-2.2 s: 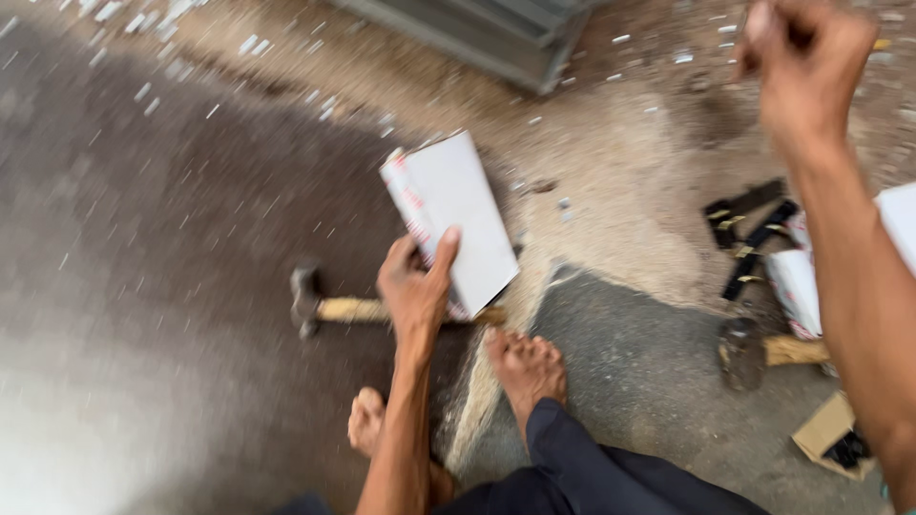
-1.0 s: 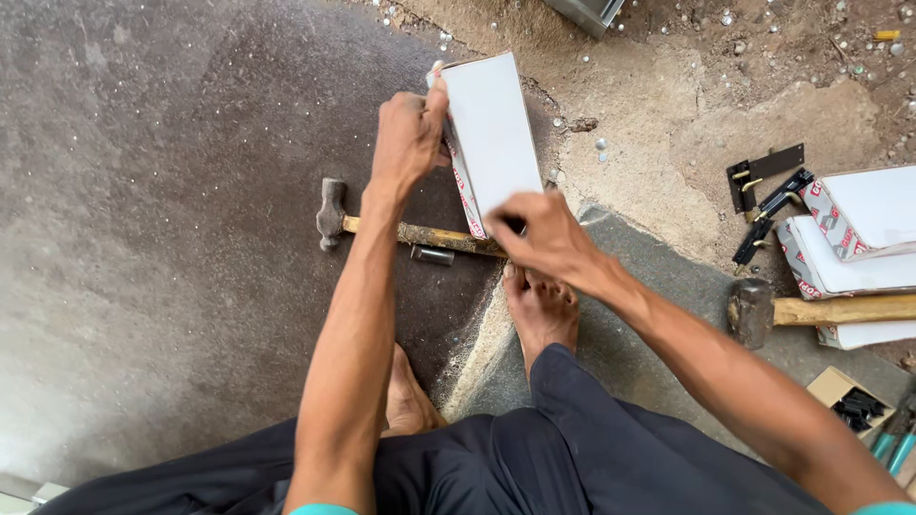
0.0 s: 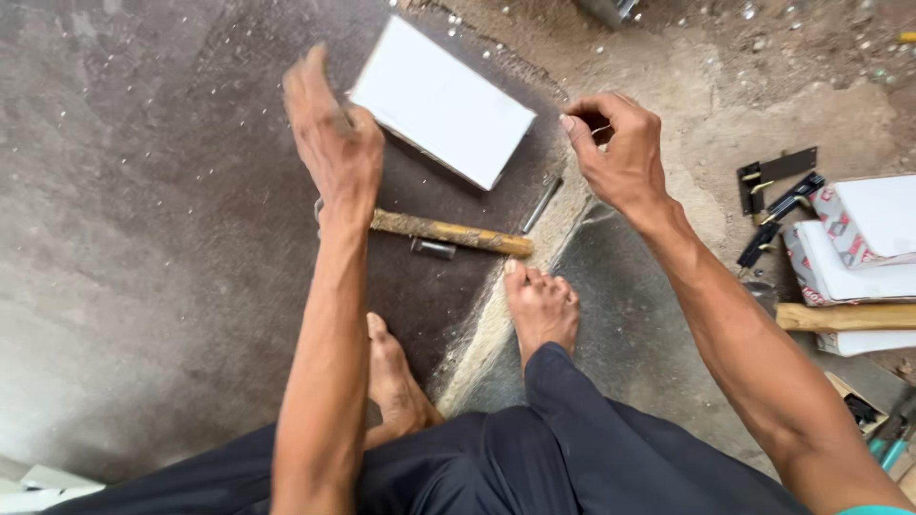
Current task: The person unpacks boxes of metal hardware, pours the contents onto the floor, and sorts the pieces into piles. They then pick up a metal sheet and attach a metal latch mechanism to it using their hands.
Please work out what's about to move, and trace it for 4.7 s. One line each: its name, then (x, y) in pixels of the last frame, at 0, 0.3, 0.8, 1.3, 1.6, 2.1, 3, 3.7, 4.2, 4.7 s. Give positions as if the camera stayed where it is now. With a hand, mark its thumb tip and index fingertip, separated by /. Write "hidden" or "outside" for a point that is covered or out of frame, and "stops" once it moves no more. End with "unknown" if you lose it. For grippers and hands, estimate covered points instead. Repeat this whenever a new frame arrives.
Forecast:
white cardboard box with red print: (441, 103) (431, 98) (424, 97) (382, 91) (322, 110) stops
white cardboard box with red print: (873, 219) (873, 219) (873, 219) (873, 219) (896, 191) (693, 193) (624, 190) (627, 199) (623, 185) (617, 187)
left hand: (361, 91)/(356, 69) (440, 106)/(443, 54) (437, 110)/(447, 48) (408, 164)/(447, 55) (536, 108)/(525, 54) (599, 175)/(582, 149) (573, 123)/(576, 142) (630, 155)/(680, 123) (655, 196)/(686, 188) (596, 236)/(683, 195)
right hand: (562, 122)/(560, 118) (489, 68)/(487, 66) (505, 79)/(507, 90) (855, 221)/(915, 197) (843, 163)/outside (618, 250)/(697, 178) (594, 138)/(593, 130) (706, 153)/(704, 146) (697, 220)/(697, 212) (760, 274)/(759, 257)

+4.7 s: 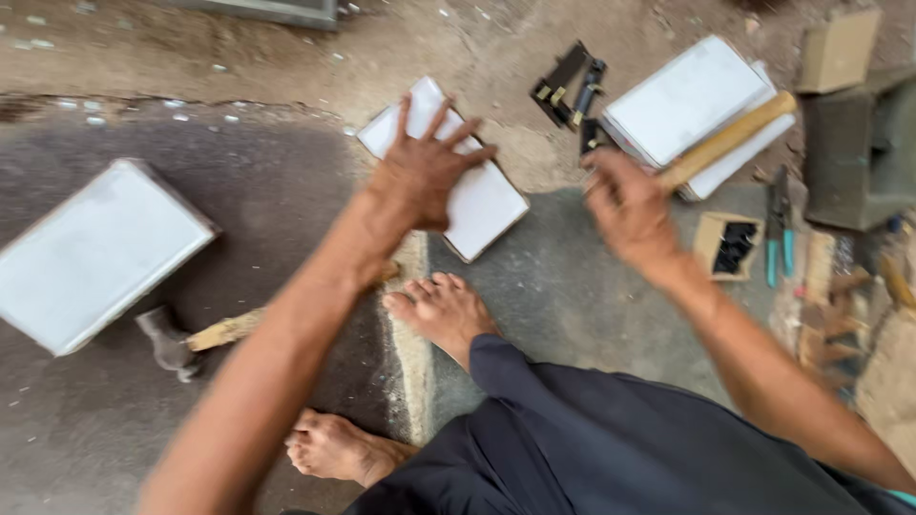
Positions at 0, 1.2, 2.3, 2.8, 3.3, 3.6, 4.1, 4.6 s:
white cardboard box with red print: (444, 169) (81, 199) stops
white cardboard box with red print: (684, 100) (445, 175) (438, 164) (449, 161) (454, 161) (456, 161) (461, 164) (429, 143)
small sledgehammer with wooden handle: (694, 160) (694, 160) (694, 160) (694, 160) (694, 160) (694, 160) (694, 160) (645, 273)
left hand: (444, 229)/(496, 150) (391, 174)/(363, 147) (382, 196)/(350, 176) (464, 177)/(489, 122) (465, 182)/(491, 120) (470, 177)/(492, 118) (485, 193)/(500, 117) (399, 206)/(390, 100)
right hand: (596, 185)/(588, 170) (488, 183)/(482, 127) (457, 207)/(455, 199) (520, 128)/(512, 121) (519, 130)/(515, 125) (526, 135)/(523, 127) (553, 137)/(543, 126) (699, 211)/(685, 191)

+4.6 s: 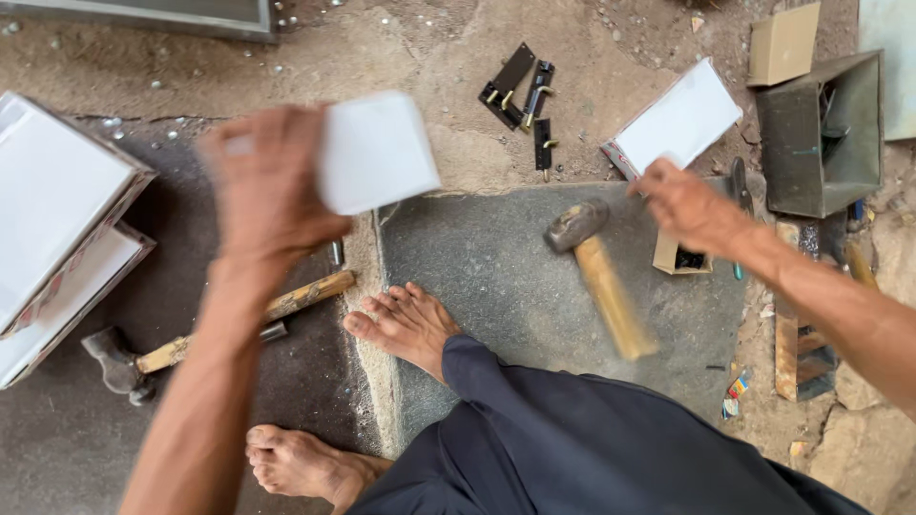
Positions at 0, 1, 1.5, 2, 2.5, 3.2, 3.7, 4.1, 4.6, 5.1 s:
white cardboard box with red print: (351, 154) outside stops
white cardboard box with red print: (676, 124) (376, 186) (377, 195) (373, 186) (382, 183) (394, 177) stops
ball-peen hammer with worn wooden handle: (193, 343) (193, 343) (193, 343) (193, 343) (193, 343) (193, 343) (193, 343) (193, 343) (196, 347) (477, 178)
small sledgehammer with wooden handle: (598, 275) (553, 304) stops
short metal cylinder: (272, 332) (272, 332) (272, 332) (272, 332) (272, 332) (272, 332) (272, 332) (272, 332) (272, 332) (252, 289)
left hand: (342, 219)/(318, 114) (304, 217)/(301, 220) (310, 179)/(299, 178) (302, 182)/(299, 170) (304, 181)/(299, 168) (402, 186)/(429, 144) (409, 183)/(429, 142) (412, 183)/(431, 138) (249, 368)/(227, 354) (260, 302)/(248, 289)
right hand: (648, 211)/(633, 192) (407, 199)/(402, 140) (376, 202)/(374, 188) (306, 196)/(301, 188) (316, 189)/(336, 194) (458, 170)/(451, 160) (473, 188)/(466, 182) (466, 182)/(465, 178) (281, 345)/(263, 315) (395, 327)/(377, 306)

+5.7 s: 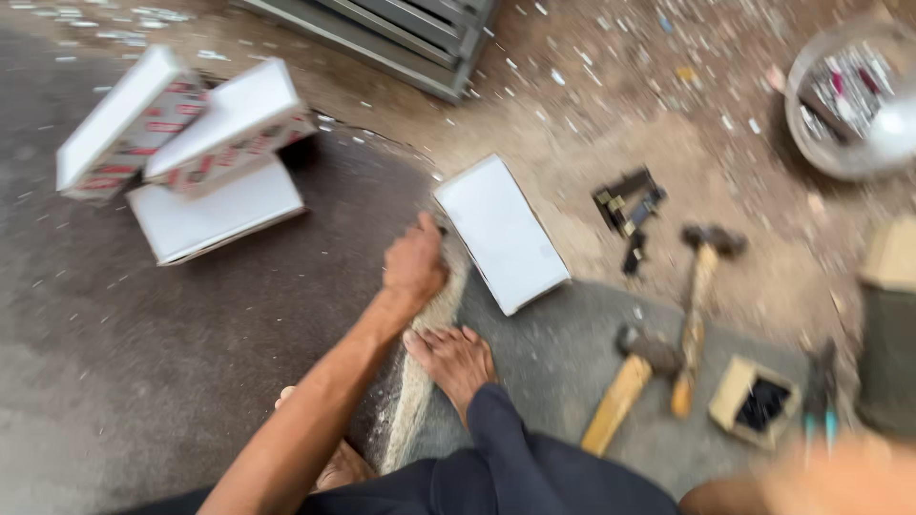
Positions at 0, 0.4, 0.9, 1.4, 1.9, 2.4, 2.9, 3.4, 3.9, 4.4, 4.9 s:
white cardboard box with red print: (218, 207) (218, 207) (218, 207) (218, 207) (190, 380) (202, 385) stops
white cardboard box with red print: (232, 126) (232, 126) (232, 126) (234, 119) (98, 340) (100, 364) stops
white cardboard box with red print: (501, 235) (501, 235) (501, 235) (494, 221) (397, 254) (333, 260) (377, 159) (414, 172) stops
short metal cylinder: (438, 233) (439, 270) (675, 298) (647, 271) stops
thin steel punch: (438, 244) (435, 239) (695, 275) (679, 271) stops
grey box lid with red logos: hidden hidden hidden hidden (386, 257) (154, 304) (122, 339) (160, 357) (159, 368) (161, 376) (169, 375)
clear plastic bag: hidden hidden hidden hidden hidden (292, 272) (212, 278) (194, 278) (207, 267) (252, 240) (160, 301)
bunch of steel latch rods and hasps: hidden hidden hidden hidden hidden (290, 258) (207, 276) (182, 286) (179, 286) (189, 236) (189, 236)
bunch of small metal brackets: hidden hidden hidden hidden hidden (302, 317) (241, 299) (228, 301) (220, 285) (228, 214) (228, 214)
left hand: (434, 255)/(426, 228) (448, 248)/(432, 250) (572, 189)/(587, 168) (313, 116)/(280, 55) (218, 336)/(202, 255) (152, 294)/(57, 229) (83, 339)/(53, 301) (123, 356)/(94, 306) (118, 375)/(119, 318) (103, 384)/(167, 345) (136, 393)/(179, 345)
right hand: (437, 352)/(417, 331) (471, 363)/(460, 337) (682, 281)/(681, 280) (466, 271)/(503, 186) (410, 283)/(392, 241) (348, 219)/(300, 240) (346, 190)/(375, 116) (284, 255)/(276, 256) (303, 287)/(307, 288) (314, 308)/(318, 277) (275, 277)/(288, 271)

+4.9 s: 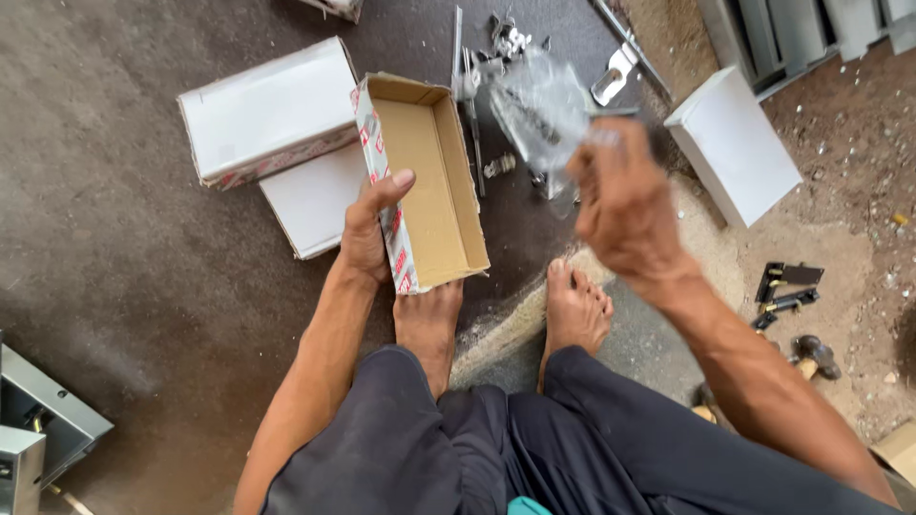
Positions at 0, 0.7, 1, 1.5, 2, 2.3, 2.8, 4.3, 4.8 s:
white cardboard box with red print: (733, 146) (733, 146) (729, 131) (557, 173) (525, 163) (621, 196) hidden hidden hidden
grey box lid with red logos: (422, 183) (503, 176) (508, 172) (508, 142) (498, 159) (572, 175) hidden hidden hidden
clear plastic bag: (544, 114) (522, 180) (528, 185) hidden hidden hidden hidden hidden hidden
bunch of steel latch rods and hasps: (515, 93) (515, 93) (515, 93) (515, 93) (515, 93) (515, 93) (558, 74) (568, 90) (615, 72)
left hand: (403, 181)/(431, 158) (510, 204)/(464, 129) (513, 196)/(481, 125) (543, 172)/(485, 106) (538, 193)/(487, 120) (616, 187)/(595, 131) (486, 56)/(451, 64) (515, 106)/(472, 78) (512, 92)/(480, 88)
right hand: (579, 158)/(587, 160) (491, 283)/(492, 259) (695, 187)/(793, 93) (549, 196)/(577, 122) (525, 199)/(543, 136) (635, 245)/(647, 218) (632, 194)/(630, 203) (631, 110)/(647, 119) (686, 57)/(699, 64)

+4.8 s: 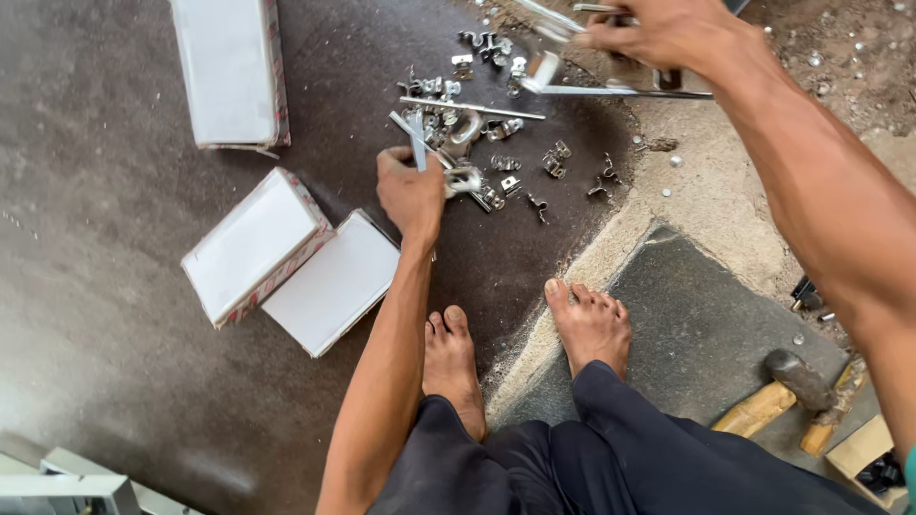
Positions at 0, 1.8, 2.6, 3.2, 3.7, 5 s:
white cardboard box with red print: (334, 283) (334, 283) (334, 283) (334, 283) (349, 280) (330, 261)
bunch of steel latch rods and hasps: (530, 93) (519, 43) (529, 39) stops
bunch of small metal brackets: (494, 143) (494, 143) (494, 143) (596, 134) (579, 147) (579, 147)
left hand: (437, 152)/(411, 156) (478, 18)/(481, 2) (495, 96)/(480, 43) (608, 168)/(589, 99) (397, 310)/(350, 224) (316, 228)/(244, 198)
right hand: (590, 56)/(611, 53) (533, 92)/(527, 73) unknown

